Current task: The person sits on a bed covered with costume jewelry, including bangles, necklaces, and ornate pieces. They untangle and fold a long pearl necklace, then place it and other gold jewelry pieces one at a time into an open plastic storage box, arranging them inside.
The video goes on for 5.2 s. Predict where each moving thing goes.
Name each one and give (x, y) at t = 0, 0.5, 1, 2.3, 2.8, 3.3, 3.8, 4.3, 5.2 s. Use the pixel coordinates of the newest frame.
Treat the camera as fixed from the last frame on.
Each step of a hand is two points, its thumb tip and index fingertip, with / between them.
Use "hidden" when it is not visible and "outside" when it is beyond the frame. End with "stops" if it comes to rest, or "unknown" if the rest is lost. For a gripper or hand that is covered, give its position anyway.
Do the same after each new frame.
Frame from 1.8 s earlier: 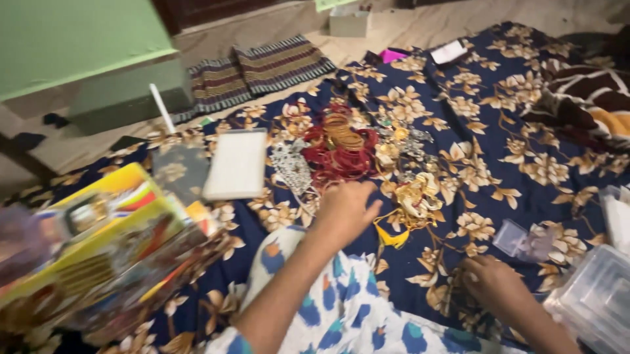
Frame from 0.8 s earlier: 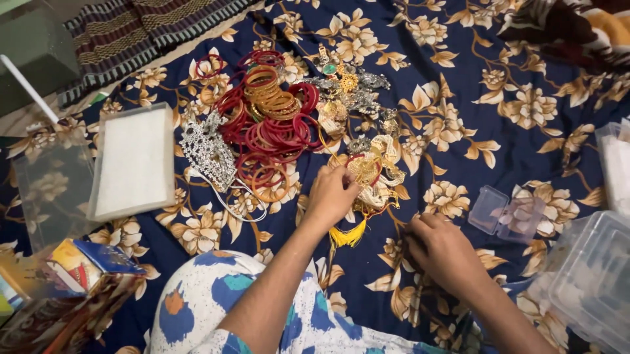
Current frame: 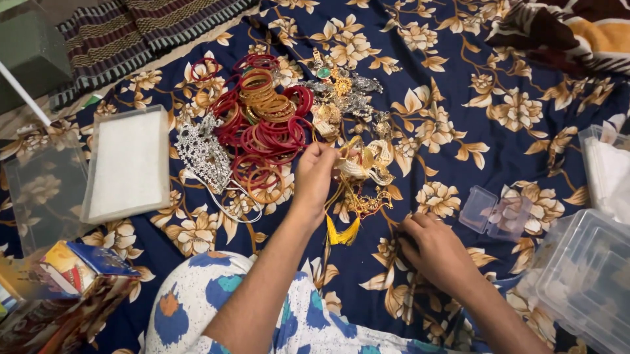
long pearl necklace with gold pendant and tassel cord: (362, 165) (363, 179) (393, 179) (327, 220) (355, 210) (379, 245) (401, 268) (409, 276) (383, 262)
left hand: (334, 150)/(337, 153) (355, 145)/(348, 145) (400, 186)/(377, 176) (254, 107)/(240, 115) (271, 131)/(263, 126) (402, 182)/(382, 168) (438, 239)/(420, 214) (444, 251)/(428, 232) (395, 245)/(380, 227)
right hand: (402, 243)/(405, 230) (405, 248)/(409, 233) (386, 248)/(399, 205) (387, 284)/(392, 291) (425, 258)/(439, 266) (424, 230)/(417, 233) (443, 232)/(439, 227) (470, 216)/(461, 202) (597, 178)/(592, 170)

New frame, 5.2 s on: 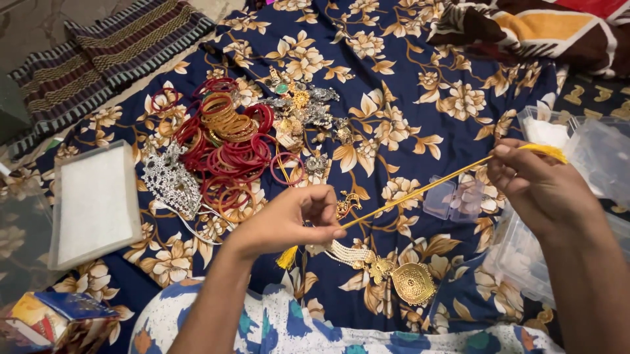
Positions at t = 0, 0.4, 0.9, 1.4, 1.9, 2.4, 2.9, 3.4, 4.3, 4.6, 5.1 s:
long pearl necklace with gold pendant and tassel cord: (352, 256) (351, 254) (341, 234) (317, 226) (305, 227) (300, 224) (316, 214) (315, 219) stops
left hand: (340, 236)/(325, 222) (355, 231)/(356, 231) (299, 146)/(306, 145) (225, 133)/(225, 136) (198, 144)/(198, 155) (160, 132)/(162, 143) (161, 150)/(177, 149) (150, 169)/(165, 160) (246, 196)/(239, 195) (248, 196)/(233, 200) (228, 202)/(233, 200)
right hand: (506, 149)/(502, 143) (494, 141)/(492, 135) (365, 240)/(354, 217) (372, 273)/(369, 245) (369, 265)/(377, 250) (389, 272)/(377, 252) (411, 242)/(401, 228) (401, 248)/(401, 226) (367, 255)/(374, 241) stops

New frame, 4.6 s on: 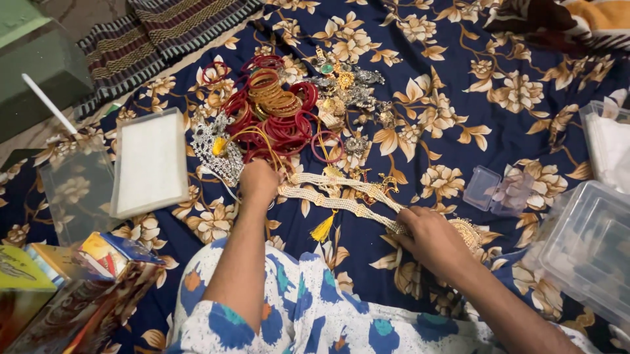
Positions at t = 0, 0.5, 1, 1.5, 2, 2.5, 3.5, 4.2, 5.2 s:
long pearl necklace with gold pendant and tassel cord: (345, 196) (343, 200) (346, 197) (346, 195) (347, 197) (349, 198) (362, 198) (367, 197) (365, 172)
clear hinged storage box with white padding: (607, 141) (607, 141) (607, 141) (607, 141) (607, 141) (607, 141) (607, 141) (599, 135) (364, 133)
left hand: (283, 171)/(268, 174) (263, 175)/(267, 174) (288, 173)/(280, 184) (286, 151)/(282, 164) (274, 149)/(275, 156) (275, 157)/(273, 162) (315, 163)/(313, 157) (320, 169)/(321, 163) (324, 133)/(328, 123)
right hand: (397, 237)/(403, 224) (396, 237)/(403, 226) (408, 223)/(413, 212) (404, 219)/(412, 208) (407, 220)/(412, 213) (411, 221)/(415, 208) (494, 188)/(494, 176) (576, 162)/(583, 175) (433, 167)/(434, 152)

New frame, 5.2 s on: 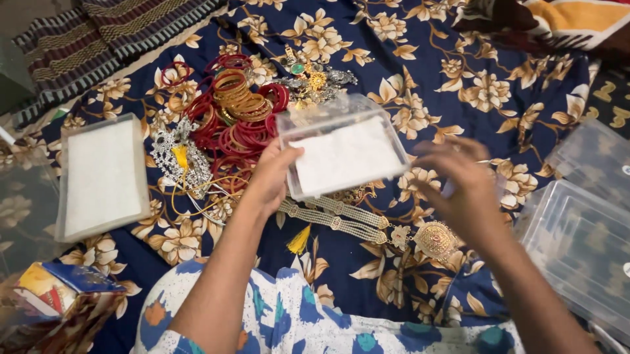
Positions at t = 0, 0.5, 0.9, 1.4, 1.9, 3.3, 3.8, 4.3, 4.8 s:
long pearl necklace with gold pendant and tassel cord: (340, 217) (340, 217) (340, 217) (340, 217) (340, 217) (324, 203) (320, 198) (246, 192) (258, 196)
clear hinged storage box with white padding: (343, 149) (343, 142) (420, 165) (419, 168) (417, 160) stops
small purple-tinted hinged plastic case: (492, 187) (489, 183) (579, 156) (564, 153) (564, 153) (564, 153) (564, 153) (564, 153) hidden
left hand: (300, 148)/(304, 136) (309, 148)/(299, 124) (387, 174)/(374, 145) (377, 182)/(369, 160) (333, 205)/(338, 194) (245, 204)/(242, 183) (254, 186)/(247, 187) (255, 171)/(253, 176) (227, 169)/(228, 168)
right hand: (417, 185)/(417, 170) (512, 179)/(519, 167) (549, 171)/(567, 157) (454, 208)/(461, 186) (422, 213)/(421, 204) (404, 242)/(404, 229) (397, 239)/(399, 231) (307, 221)/(302, 189) (268, 180)/(274, 178)

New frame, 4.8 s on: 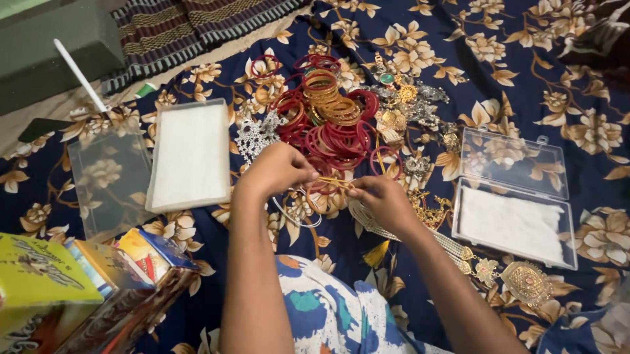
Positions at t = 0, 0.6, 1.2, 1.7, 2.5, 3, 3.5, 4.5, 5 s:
long pearl necklace with gold pendant and tassel cord: (418, 231) (391, 226) (389, 223) (343, 210) (381, 219) (383, 220) (382, 222) (374, 218) (385, 218)
left hand: (315, 176)/(314, 174) (264, 153)/(265, 148) (269, 148)/(275, 135) (262, 142)/(276, 141) (261, 130)/(268, 121) (254, 122)/(257, 117) (272, 131)/(273, 128) (255, 127)/(258, 123) (226, 128)/(229, 129)
right hand: (350, 194)/(352, 191) (343, 191)/(345, 193) (277, 157)/(274, 153) (318, 142)/(313, 146) (311, 157)/(307, 159) (303, 158)/(299, 156) (305, 152)/(304, 144) (256, 133)/(268, 135) (268, 160)/(276, 159)

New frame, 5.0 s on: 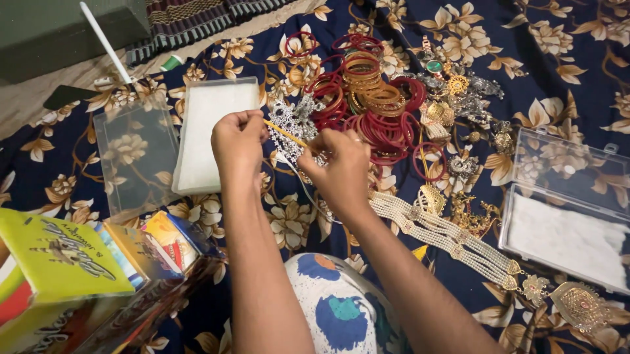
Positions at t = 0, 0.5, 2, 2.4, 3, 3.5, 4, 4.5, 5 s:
long pearl necklace with gold pendant and tassel cord: (450, 237) (450, 237) (458, 242) (460, 243) (461, 243) stops
left hand: (259, 114)/(262, 114) (243, 112)/(244, 116) (334, 177)/(336, 165) (343, 191)/(344, 173) (365, 185)/(363, 187) (361, 188)/(358, 181) (349, 188)/(351, 177) (347, 194)/(353, 180) (358, 194)/(359, 184)
right hand: (304, 153)/(313, 152) (318, 173)/(326, 169) (372, 194)/(372, 191) (380, 193)/(374, 187) (383, 192)/(377, 188) (382, 190)/(377, 185) (372, 194)/(372, 192) (375, 192)/(376, 192) (370, 197)/(371, 187)

